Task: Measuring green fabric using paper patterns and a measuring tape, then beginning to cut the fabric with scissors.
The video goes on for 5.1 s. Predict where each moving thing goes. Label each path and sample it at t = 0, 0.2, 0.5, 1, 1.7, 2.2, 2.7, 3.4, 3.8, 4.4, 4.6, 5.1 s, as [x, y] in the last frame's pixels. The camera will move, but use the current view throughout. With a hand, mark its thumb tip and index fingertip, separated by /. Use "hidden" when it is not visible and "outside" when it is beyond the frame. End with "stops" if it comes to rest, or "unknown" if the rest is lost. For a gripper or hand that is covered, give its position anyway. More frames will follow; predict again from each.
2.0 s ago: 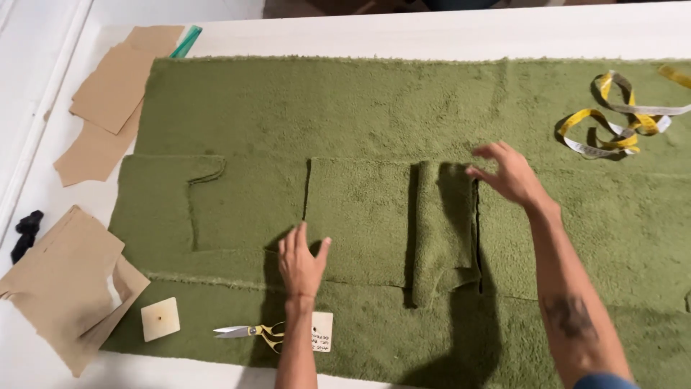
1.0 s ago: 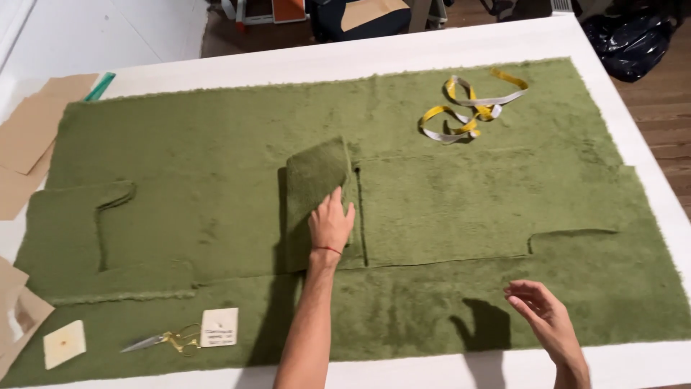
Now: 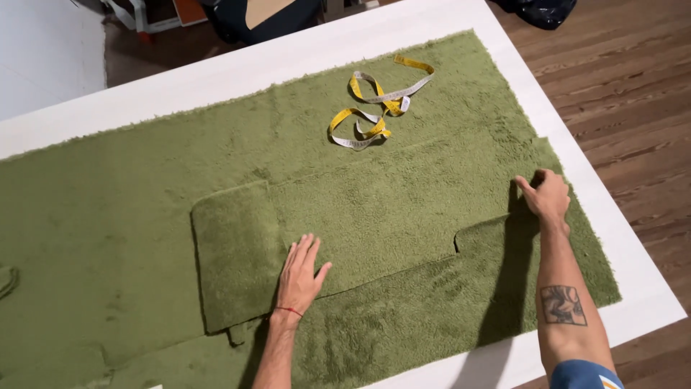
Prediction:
green fleece cut piece with small tab: [238, 257] [238, 257] [238, 257] [238, 257] [238, 257] [238, 257] [238, 257] [240, 257] [246, 253] [211, 265] [233, 251] [318, 222]
green fleece cut panel: [399, 211] [402, 210] [405, 210] [376, 218] [363, 217] [315, 233] [317, 234] [317, 234] [317, 234] [317, 234] [317, 234] hidden
left hand: [329, 264]/[314, 238] [319, 259]/[301, 234] [318, 262]/[298, 236] [315, 269]/[295, 242] [279, 255]/[274, 235] [265, 265]/[259, 242] [272, 252]/[260, 233] [219, 249]/[230, 255] [223, 245]/[245, 240] [242, 243]/[265, 235] [252, 246]/[275, 238] [296, 216]/[318, 208]
right hand: [515, 180]/[532, 180] [512, 173]/[539, 173] [501, 167]/[521, 163] [373, 224]/[389, 206] [395, 208]/[411, 178] [284, 259]/[293, 233] [345, 214]/[364, 185] [252, 261]/[264, 236] [252, 256]/[264, 232] [212, 277]/[223, 241] [227, 268]/[242, 220] [327, 229]/[337, 195]

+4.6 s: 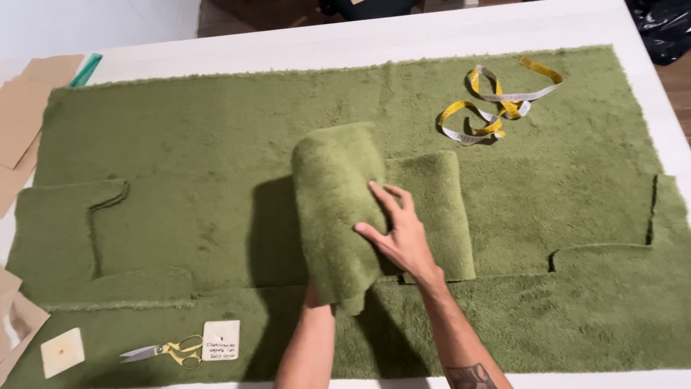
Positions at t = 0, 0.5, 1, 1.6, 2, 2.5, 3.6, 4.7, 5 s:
green fleece cut piece with small tab: [340, 214] [423, 207] [421, 210] [423, 212] [426, 215] [425, 218] [525, 344] outside outside
left hand: [347, 215]/[366, 213] [397, 196]/[415, 194] [397, 193]/[367, 164] [398, 220]/[358, 199] [399, 215]/[384, 202] [401, 217]/[385, 209] [499, 353]/[495, 301] outside outside
right hand: [356, 228]/[373, 185] [444, 216]/[462, 184] [436, 219]/[455, 192] [452, 205]/[472, 195] [450, 207]/[454, 214] [449, 214]/[454, 205] [572, 367]/[566, 326] outside outside

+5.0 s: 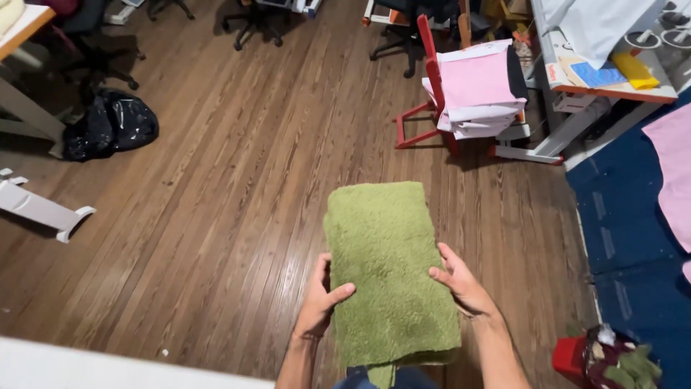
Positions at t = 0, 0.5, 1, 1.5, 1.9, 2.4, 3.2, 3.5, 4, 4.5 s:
green fleece cut piece with small tab: [389, 272] [401, 125] [364, 30] outside outside outside outside outside stops
left hand: [353, 291]/[342, 262] [377, 123]/[369, 116] [344, 33]/[337, 31] outside outside outside outside outside outside outside
right hand: [432, 268]/[432, 242] [429, 133]/[430, 126] [384, 39]/[382, 34] outside outside outside outside outside outside outside

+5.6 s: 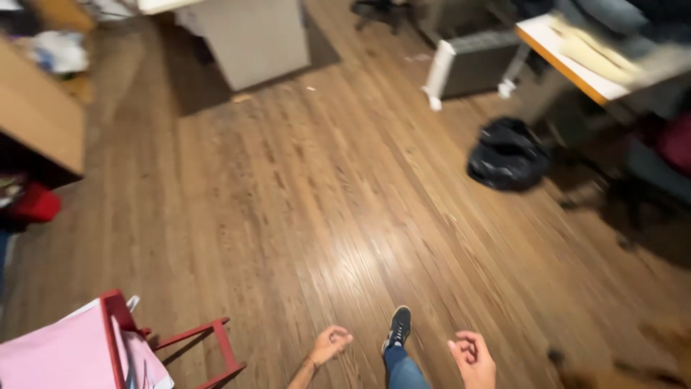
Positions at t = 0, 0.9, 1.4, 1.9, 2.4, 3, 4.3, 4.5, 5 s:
left hand: [353, 336]/[349, 333] [334, 163]/[330, 164] [332, 64]/[330, 63] [324, 8]/[322, 11] outside outside outside outside outside
right hand: [451, 344]/[458, 334] [383, 114]/[385, 110] [358, 90]/[360, 85] outside outside outside outside outside outside

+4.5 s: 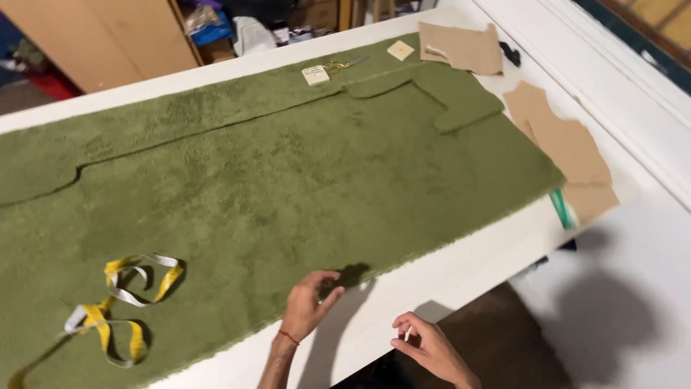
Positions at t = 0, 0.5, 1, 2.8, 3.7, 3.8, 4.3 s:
large green fleece fabric: [270, 189] [270, 189] [272, 204] [288, 198] [280, 196] [281, 191] [306, 176]
left hand: [341, 290]/[335, 276] [294, 246]/[280, 243] [212, 164]/[191, 153] [190, 143]/[161, 130] [199, 149]/[175, 136] [207, 151]/[183, 138] [322, 127]/[312, 119]
right hand: [393, 338]/[396, 329] [385, 290]/[384, 278] [303, 269]/[307, 236] unknown

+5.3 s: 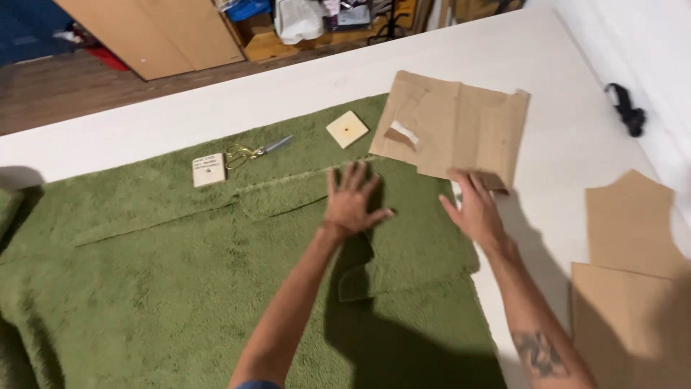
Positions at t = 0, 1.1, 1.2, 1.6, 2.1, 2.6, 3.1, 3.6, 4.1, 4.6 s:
large green fleece fabric: [227, 281] [227, 281] [227, 281] [227, 281] [227, 281] [227, 281] [227, 281] [227, 281] [217, 272] [275, 264]
brown paper pattern with cutout: [453, 130] [499, 127] stops
square wooden weight with writing: [208, 170] [203, 160] [194, 154] [339, 166] [527, 246] [510, 251] stops
plain square wooden weight: [347, 129] [342, 123] [342, 123] [440, 164] [530, 322] stops
gold-handled scissors: [258, 152] [258, 152] [258, 152] [258, 152] [258, 152] [258, 152] [259, 157] [438, 266] [564, 251] [551, 240]
left hand: [393, 218]/[379, 174] [219, 167]/[192, 148] [204, 163]/[178, 146] [342, 190]/[332, 147] [513, 273]/[536, 240] [299, 158]/[298, 143] [251, 161]/[249, 155] [411, 309]/[414, 275] [366, 251]/[370, 237] [276, 69]/[274, 55]
right hand: [439, 202]/[448, 174] [337, 143]/[353, 111] [338, 140]/[355, 106] [425, 183]/[456, 155] [508, 325]/[548, 307] [435, 274]/[455, 251] [314, 252]/[316, 236] [445, 241]/[435, 237] [556, 258]/[568, 250] [532, 237]/[547, 227]

